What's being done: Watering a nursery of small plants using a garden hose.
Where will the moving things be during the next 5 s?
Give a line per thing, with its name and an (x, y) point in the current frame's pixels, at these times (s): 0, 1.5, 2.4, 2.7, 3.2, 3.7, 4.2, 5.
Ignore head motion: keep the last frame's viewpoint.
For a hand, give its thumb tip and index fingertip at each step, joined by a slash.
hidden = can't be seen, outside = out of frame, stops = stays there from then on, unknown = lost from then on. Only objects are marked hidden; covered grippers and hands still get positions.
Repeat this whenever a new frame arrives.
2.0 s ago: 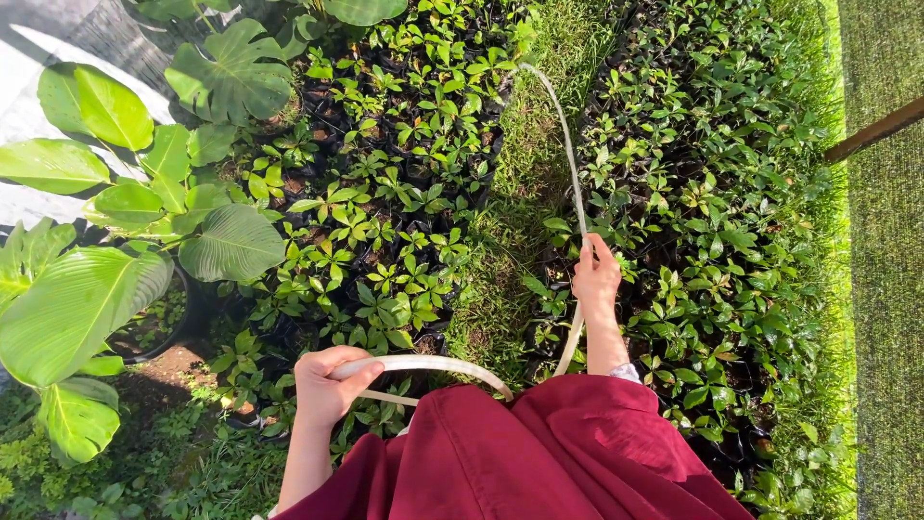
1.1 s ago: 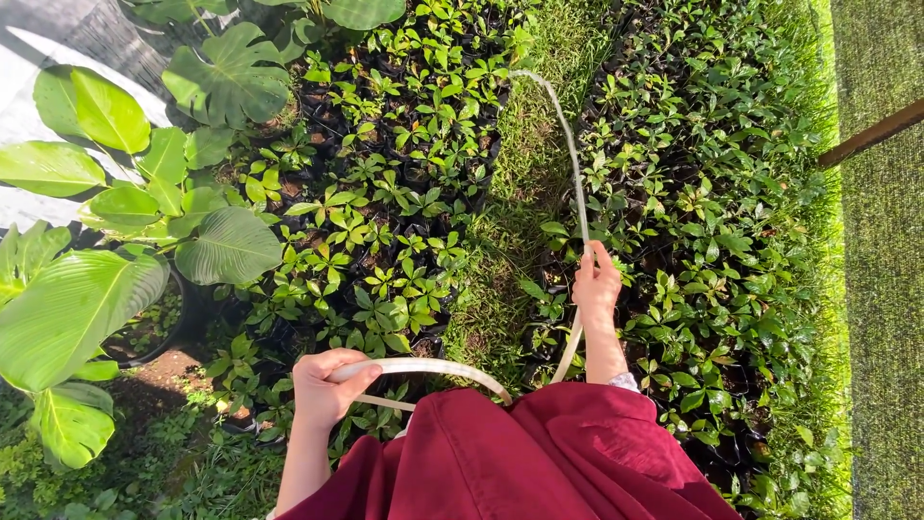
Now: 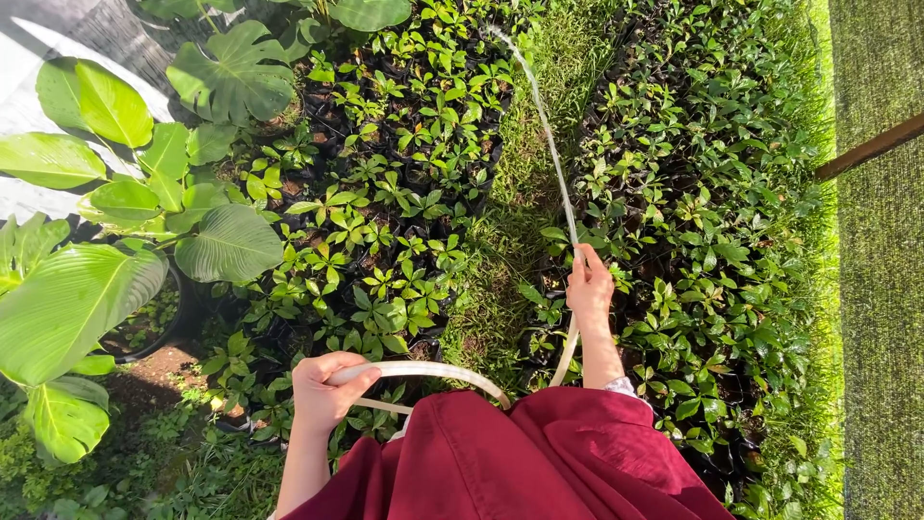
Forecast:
white garden hose: (450, 371) (448, 373) (449, 375) (464, 376) (507, 365) (498, 374) (503, 372) (507, 372)
left hand: (374, 372)/(368, 366) (374, 370)/(367, 364) (365, 373)/(356, 364) (371, 352)/(361, 344) (411, 325)/(404, 314) (415, 323)/(407, 314) stops
right hand: (576, 261)/(576, 246) (551, 271)/(553, 262) (597, 264)/(595, 256) (630, 323)/(628, 316) (649, 347)/(651, 333) (610, 371)/(610, 365) (638, 354)/(641, 345) (656, 355)/(654, 345)

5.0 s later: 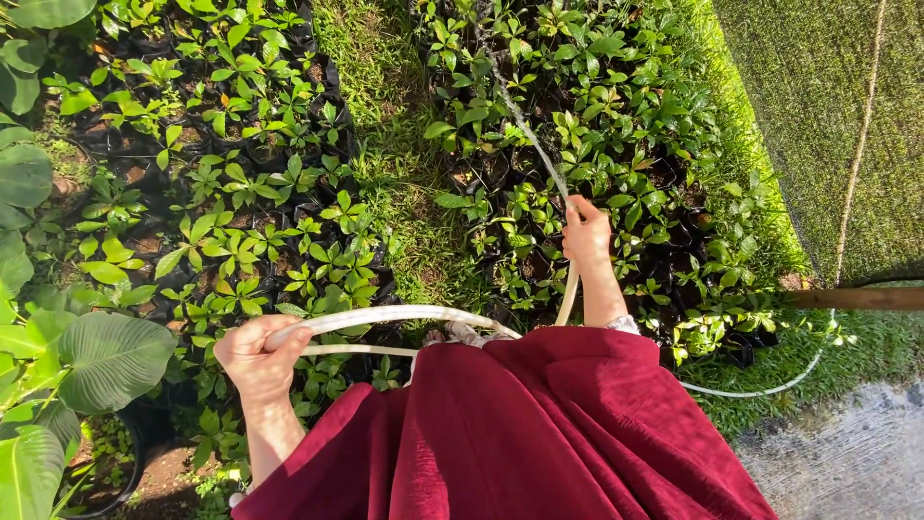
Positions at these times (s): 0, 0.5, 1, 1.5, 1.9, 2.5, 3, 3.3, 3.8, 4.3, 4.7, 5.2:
left hand: (304, 328)/(290, 318) (308, 326)/(294, 317) (310, 328)/(298, 316) (313, 324)/(302, 313) (315, 325)/(305, 316) (316, 321)/(304, 311) (318, 318)/(307, 308) (320, 317)/(309, 307) (319, 316)/(309, 306) (318, 317)/(307, 304) (319, 315)/(307, 302) (325, 311)/(317, 300)
right hand: (569, 208)/(565, 198) (575, 204)/(573, 192) (587, 202)/(586, 188) (593, 203)/(594, 193) (595, 198)/(595, 183) (605, 226)/(606, 219) (629, 221)/(630, 210) (636, 213)/(634, 201) (632, 223)/(633, 212) (643, 232)/(644, 222) (641, 236)/(642, 225) (638, 241)/(639, 231)

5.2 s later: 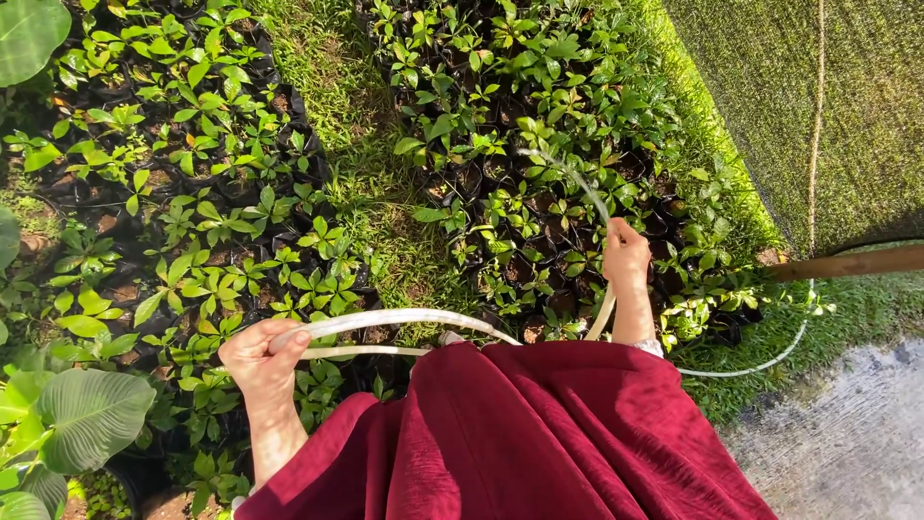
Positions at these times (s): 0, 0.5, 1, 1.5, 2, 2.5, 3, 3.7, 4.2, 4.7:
right hand: (611, 231)/(610, 221) (626, 214)/(627, 199) (628, 212)/(628, 195) (640, 225)/(639, 215) (634, 224)/(632, 215) (658, 224)/(656, 216) (657, 226)/(656, 216) (646, 222)/(646, 211) (644, 215)/(645, 199) (644, 206)/(647, 192)

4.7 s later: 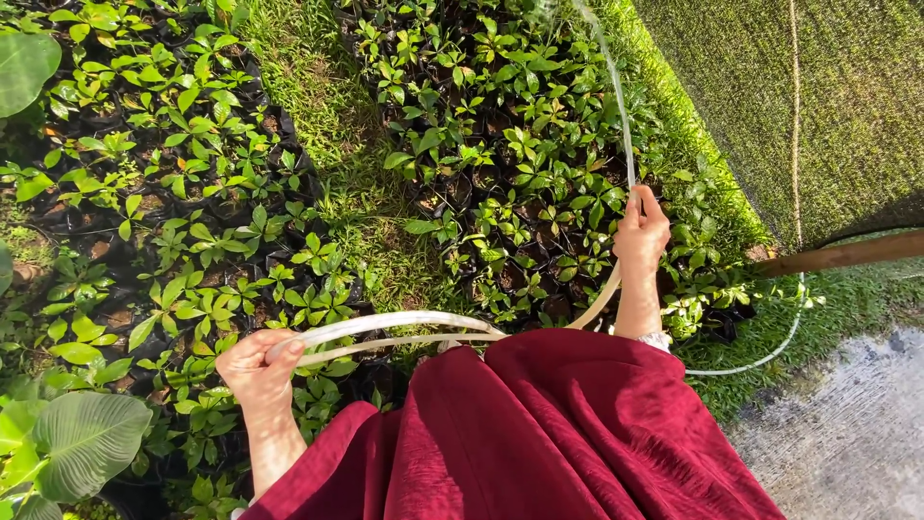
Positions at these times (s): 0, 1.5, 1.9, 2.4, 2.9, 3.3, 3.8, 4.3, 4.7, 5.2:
right hand: (629, 205)/(630, 190) (622, 175)/(622, 162) (624, 176)/(626, 162) (617, 163)/(619, 146) (615, 171)/(614, 156) (609, 181)/(605, 169) (599, 177)/(597, 165) (588, 176)/(586, 161) (584, 170)/(582, 155) (577, 168)/(576, 150)

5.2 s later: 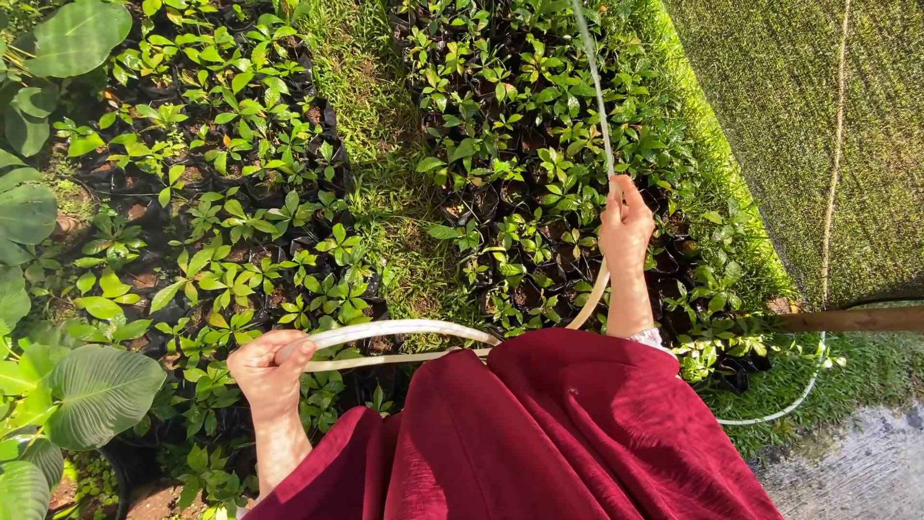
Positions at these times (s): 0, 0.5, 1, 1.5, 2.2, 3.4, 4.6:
white garden hose: (430, 326) (428, 330) (423, 336) (422, 333) (422, 337) (417, 340) (417, 343)
left hand: (310, 344)/(299, 335) (308, 345)/(300, 335) (308, 348)/(298, 339) (309, 350)/(300, 342) (307, 356)/(295, 350) (301, 366)/(289, 357) (303, 368)/(290, 360)
right hand: (609, 196)/(609, 179) (596, 197)/(595, 182) (583, 205)/(582, 194) (582, 202)/(582, 189) (571, 201)/(574, 184) (550, 198)/(550, 181) (547, 198)/(546, 183)

